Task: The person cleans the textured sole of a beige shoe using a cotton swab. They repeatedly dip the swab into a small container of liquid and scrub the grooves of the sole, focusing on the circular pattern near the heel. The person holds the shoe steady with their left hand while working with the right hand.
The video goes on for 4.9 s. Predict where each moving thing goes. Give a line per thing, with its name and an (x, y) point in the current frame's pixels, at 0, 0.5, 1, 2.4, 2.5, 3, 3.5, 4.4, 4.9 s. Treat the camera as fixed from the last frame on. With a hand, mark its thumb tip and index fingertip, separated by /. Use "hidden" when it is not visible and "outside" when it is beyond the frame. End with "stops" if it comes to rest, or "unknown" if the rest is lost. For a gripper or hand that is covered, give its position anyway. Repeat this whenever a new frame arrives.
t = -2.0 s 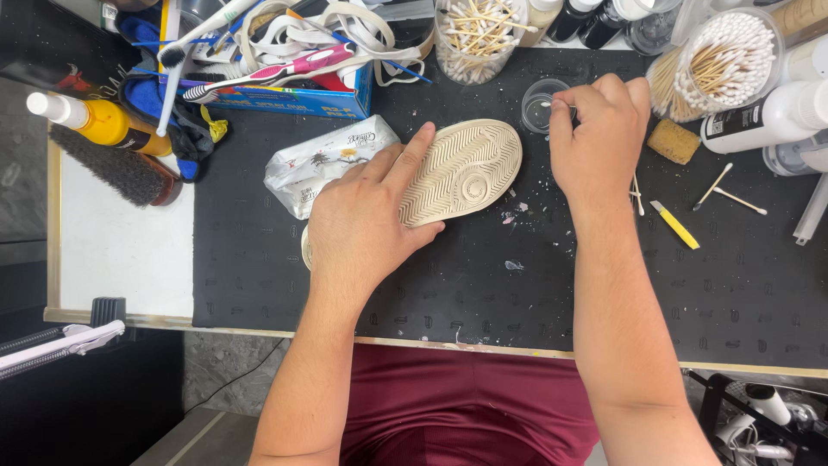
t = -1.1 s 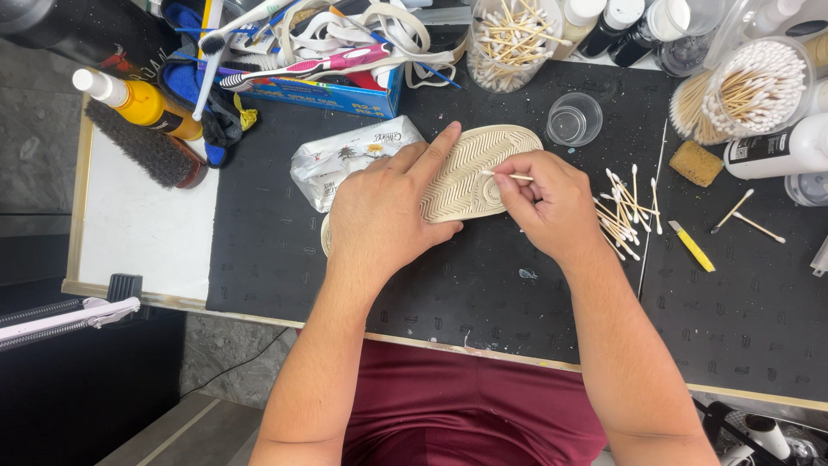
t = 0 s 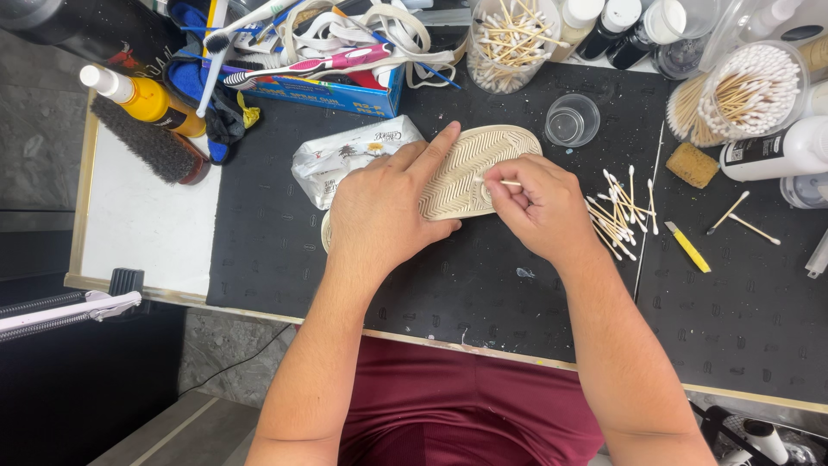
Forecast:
wooden cotton swab: (505, 183) (508, 178) (509, 176) (502, 184) (501, 192) (565, 133) (582, 107) (520, 172) (514, 173)
right hand: (490, 186)/(491, 178) (494, 179)/(494, 170) (493, 176)/(495, 168) (485, 189)/(490, 181) (488, 202)/(489, 193) (556, 131)/(558, 130) (566, 109)/(580, 109) (506, 173)/(509, 164) (497, 173)/(500, 164)

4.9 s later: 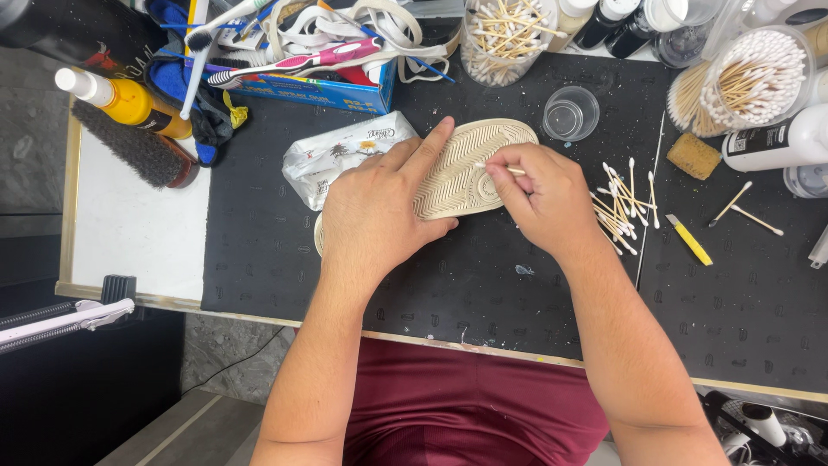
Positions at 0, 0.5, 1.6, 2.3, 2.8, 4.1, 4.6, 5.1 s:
wooden cotton swab: (508, 170) (514, 167) (510, 176) (542, 156) (585, 118) (504, 177) (505, 183) (500, 188)
right hand: (491, 170)/(494, 160) (496, 166)/(497, 158) (486, 175)/(487, 169) (521, 150)/(527, 147) (567, 110)/(574, 118) (486, 181)/(489, 173) (487, 184)/(489, 179) (483, 194)/(489, 187)

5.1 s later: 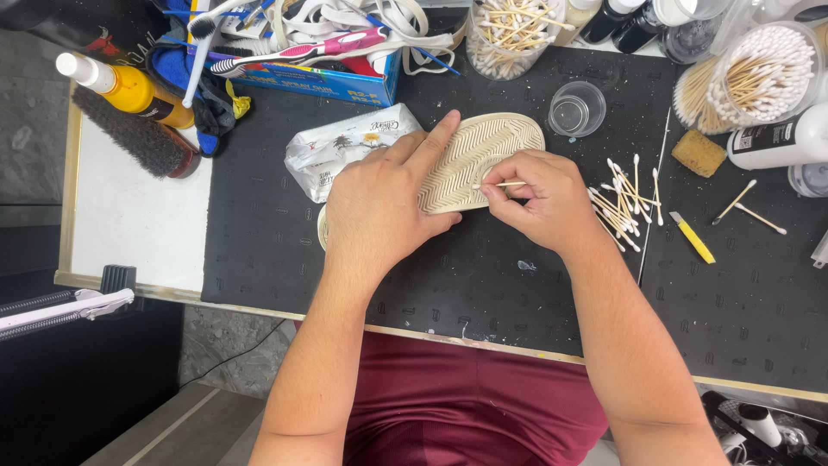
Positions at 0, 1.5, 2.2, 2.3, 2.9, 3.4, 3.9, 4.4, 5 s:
wooden cotton swab: (505, 184) (503, 191) (493, 189) (490, 187) (597, 113) (584, 114) (506, 181) (508, 184) (504, 190)
right hand: (487, 190)/(493, 183) (486, 199)/(494, 194) (485, 193)/(491, 184) (489, 197)/(494, 187) (588, 116)/(597, 113) (586, 115)/(595, 111) (513, 182)/(522, 179) (495, 188)/(497, 176) (495, 194)/(494, 184)

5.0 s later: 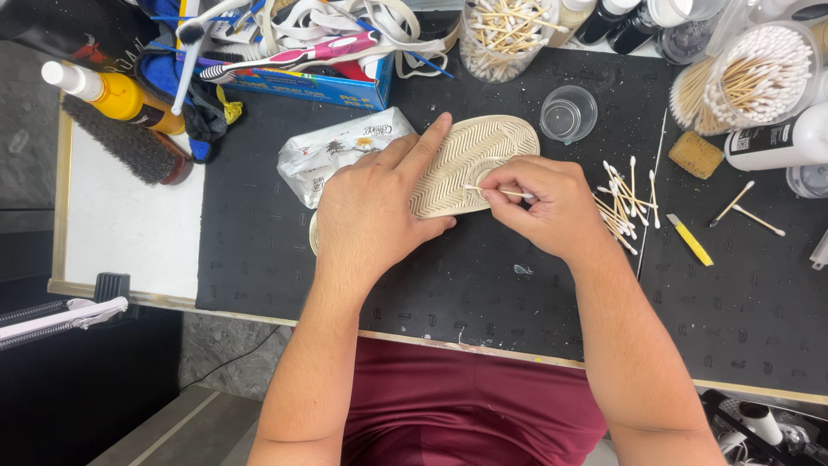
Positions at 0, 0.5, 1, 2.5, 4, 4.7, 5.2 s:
wooden cotton swab: (498, 190) (504, 177) (505, 178) (499, 201) (524, 182) (583, 120) (501, 193)
right hand: (489, 195)/(488, 185) (488, 179)/(492, 175) (487, 177)/(494, 176) (485, 207)/(493, 202) (502, 187)/(502, 182) (562, 114)/(570, 117) (486, 205)/(485, 194)

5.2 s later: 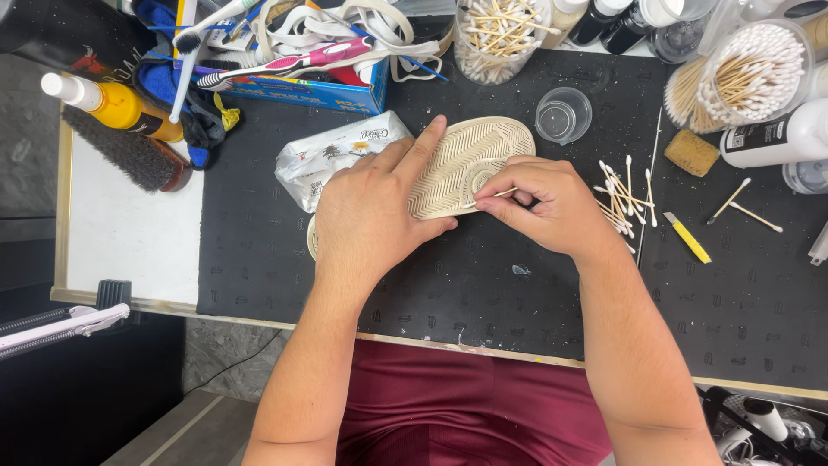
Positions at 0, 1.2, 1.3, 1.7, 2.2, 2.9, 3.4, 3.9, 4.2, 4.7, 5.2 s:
beige shoe: (428, 186) (428, 185) (428, 185) (429, 184) (428, 186) (428, 186) (429, 185) (429, 184) (427, 186) (406, 193) (405, 198)
wooden cotton swab: (497, 194) (491, 183) (491, 190) (492, 189) (496, 184) (506, 171) (503, 177) (496, 183) (567, 155) (641, 107) (613, 116)
left hand: (450, 233)/(438, 113) (450, 232)/(439, 112) (451, 232)/(439, 114) (452, 232)/(440, 111) (451, 233)/(439, 114) (451, 233)/(439, 115) (451, 232)/(440, 112) (451, 232)/(440, 112) (447, 235)/(444, 120) (413, 243)/(437, 133) (417, 242)/(445, 138)
right hand: (482, 206)/(482, 195) (481, 187)/(482, 180) (484, 196)/(481, 192) (481, 196)/(481, 187) (482, 185)/(481, 181) (489, 171)/(489, 167) (483, 178)/(483, 174) (479, 181)/(480, 178) (556, 148)/(559, 147) (642, 102)/(644, 116) (599, 110)/(612, 118)

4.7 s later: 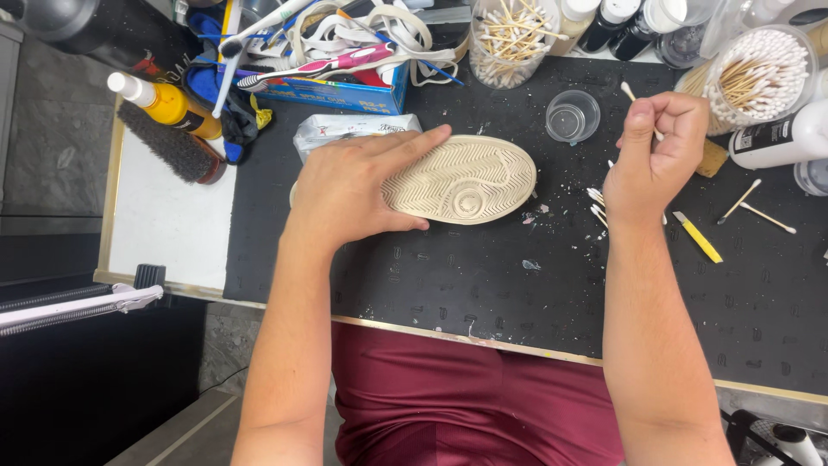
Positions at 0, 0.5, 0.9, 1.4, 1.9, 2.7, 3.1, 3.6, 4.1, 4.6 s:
wooden cotton swab: (642, 110) (614, 118) (614, 138) (606, 162) (583, 132) (637, 188) hidden hidden hidden hidden
wooden cotton swab: hidden hidden hidden hidden hidden hidden hidden (633, 214) (602, 136) (583, 111)
left hand: (420, 233)/(444, 127) (424, 232)/(451, 132) (424, 230)/(450, 129) (423, 228)/(450, 129) (422, 232)/(443, 140) (424, 238)/(451, 138) (426, 239)/(451, 139) (435, 236)/(435, 131) (440, 235)/(433, 127) (445, 238)/(440, 120)
right hand: (642, 105)/(646, 119) (601, 113)/(613, 120) (606, 132)/(614, 141) (606, 156)/(613, 156) (580, 131)/(585, 128) (620, 197)/(626, 184) (627, 236)/(638, 223) (637, 228)/(635, 215) (601, 137)/(608, 106) (585, 115)/(581, 98)

